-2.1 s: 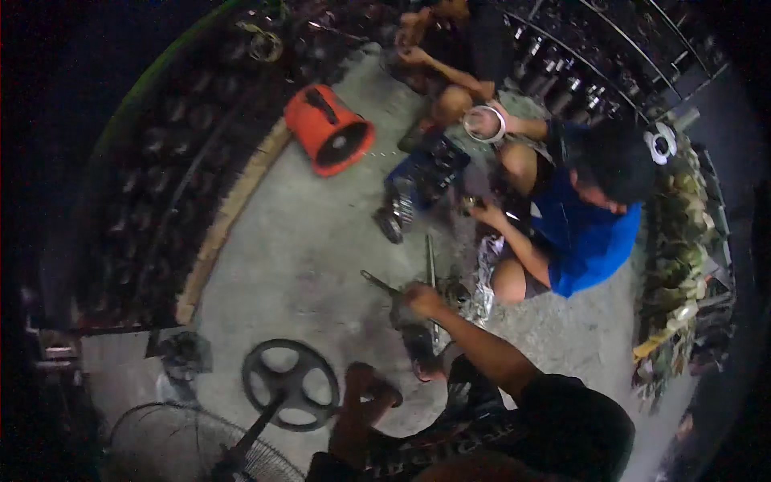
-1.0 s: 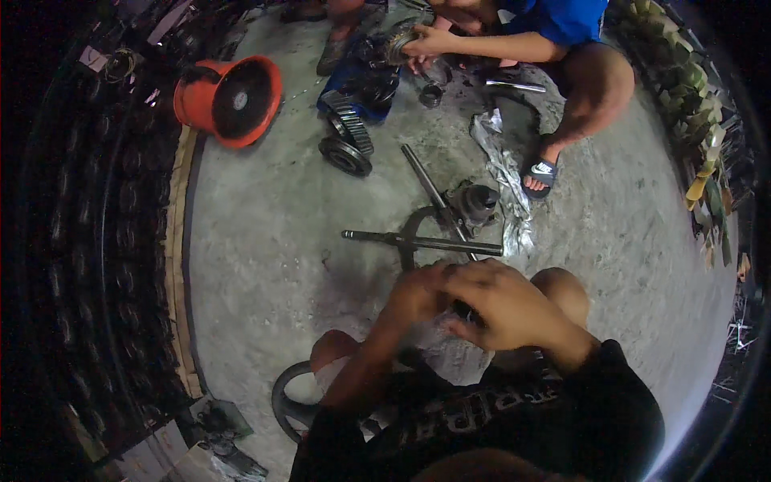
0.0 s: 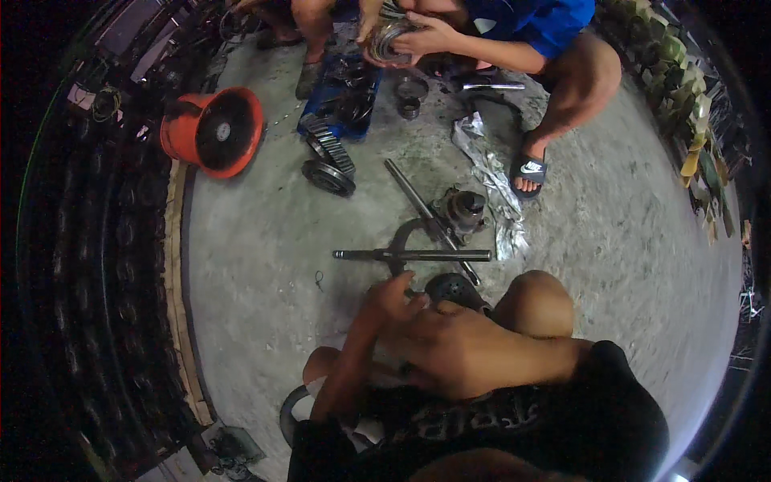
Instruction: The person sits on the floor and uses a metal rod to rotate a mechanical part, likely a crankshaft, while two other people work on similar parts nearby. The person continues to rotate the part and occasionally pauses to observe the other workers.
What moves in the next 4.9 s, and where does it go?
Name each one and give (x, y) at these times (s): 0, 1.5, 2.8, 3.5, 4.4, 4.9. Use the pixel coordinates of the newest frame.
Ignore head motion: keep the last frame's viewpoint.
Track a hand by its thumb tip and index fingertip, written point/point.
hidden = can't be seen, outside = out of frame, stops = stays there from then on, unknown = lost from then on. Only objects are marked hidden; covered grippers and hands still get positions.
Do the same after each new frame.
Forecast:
left hand: (424, 299)/(410, 272) (411, 320)/(395, 289) stops
right hand: (419, 379)/(390, 343) (402, 400)/(373, 375) (414, 392)/(383, 358) stops

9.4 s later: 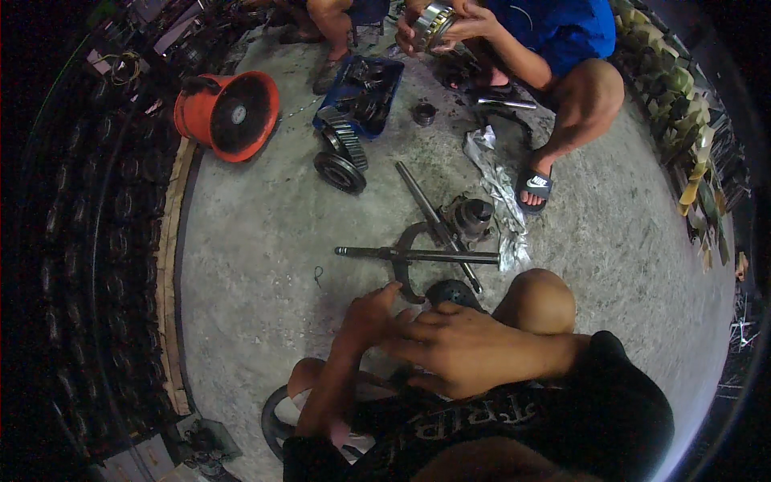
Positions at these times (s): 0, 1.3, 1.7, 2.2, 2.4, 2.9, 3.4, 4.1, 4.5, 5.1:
left hand: (411, 313)/(396, 286) (399, 317)/(392, 283) (409, 310)/(392, 283) (405, 307)/(391, 280) (405, 306)/(391, 280) (404, 307)/(392, 279) (404, 306)/(389, 280) stops

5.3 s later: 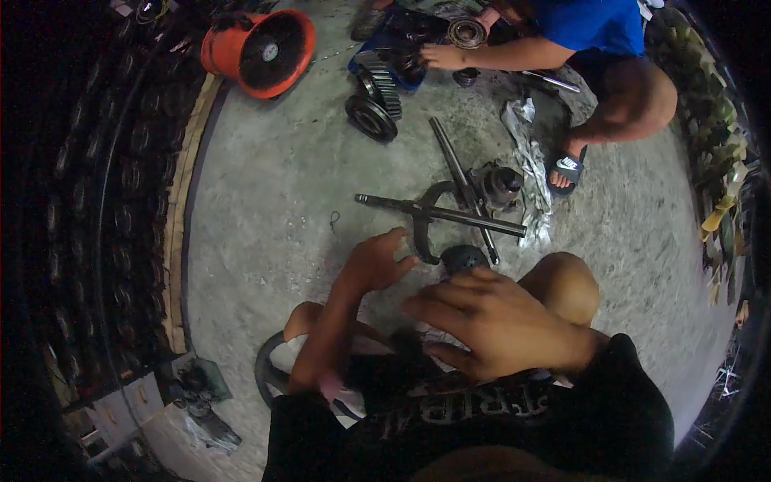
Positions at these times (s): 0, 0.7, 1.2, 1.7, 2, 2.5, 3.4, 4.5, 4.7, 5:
left hand: (415, 263)/(402, 234) (416, 263)/(405, 231) (416, 262)/(405, 229) (418, 263)/(406, 230) (418, 263)/(407, 229) (416, 264)/(405, 230) (416, 263)/(406, 232) (412, 265)/(402, 232) (409, 263)/(397, 233) (383, 235)/(367, 214)
right hand: (437, 352)/(411, 304) (437, 354)/(412, 311) (436, 352)/(411, 311) (433, 353)/(410, 309) (436, 353)/(410, 310) (435, 353)/(409, 310) (434, 351)/(409, 310) (436, 370)/(407, 322) (439, 371)/(410, 324) (449, 361)/(422, 321)

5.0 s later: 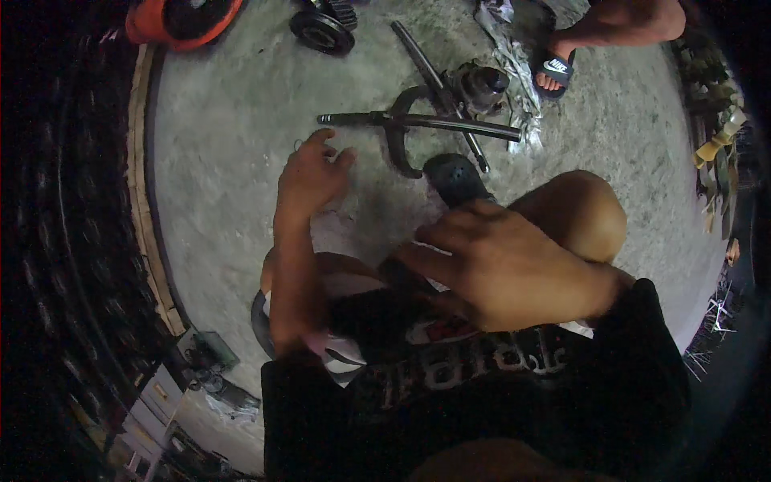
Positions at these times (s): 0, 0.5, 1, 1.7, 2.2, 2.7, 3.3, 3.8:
metal rod with shift fork: (410, 120) (410, 120) (407, 123) (414, 127) (421, 128) (422, 130) (431, 129) (428, 130)
left hand: (351, 155)/(329, 135) (326, 116)/(298, 112) (305, 144)/(280, 139) (354, 142)/(341, 104) (377, 135)/(366, 106) (372, 132)/(369, 117) (386, 132)/(379, 119) (378, 134)/(374, 119)
right hand: (449, 301)/(411, 256) (498, 120)/(487, 74) (498, 146)/(493, 119) (506, 156)/(508, 147) (500, 154)/(500, 139) (503, 157)/(502, 140) (500, 152)/(505, 115) (497, 154)/(506, 115)

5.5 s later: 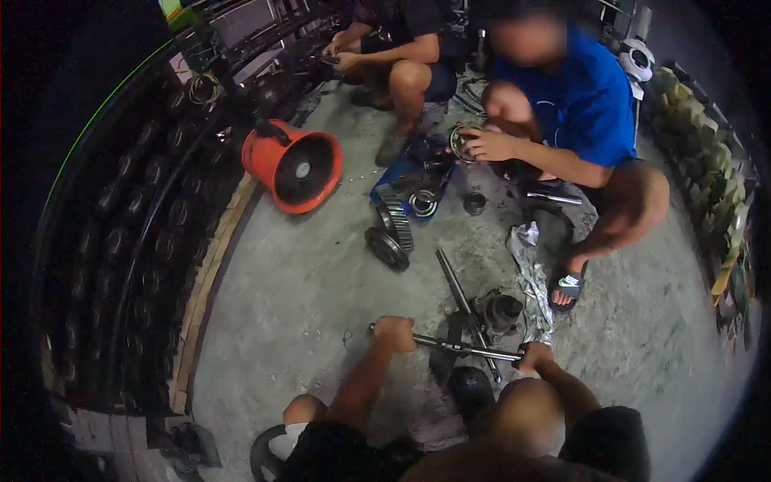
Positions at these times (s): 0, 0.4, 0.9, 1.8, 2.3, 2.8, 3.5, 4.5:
left hand: (410, 342)/(409, 329) (416, 344)/(412, 331) (423, 343)/(420, 334) (409, 341)/(407, 333) (421, 343)/(419, 334) (425, 345)/(421, 336) stops

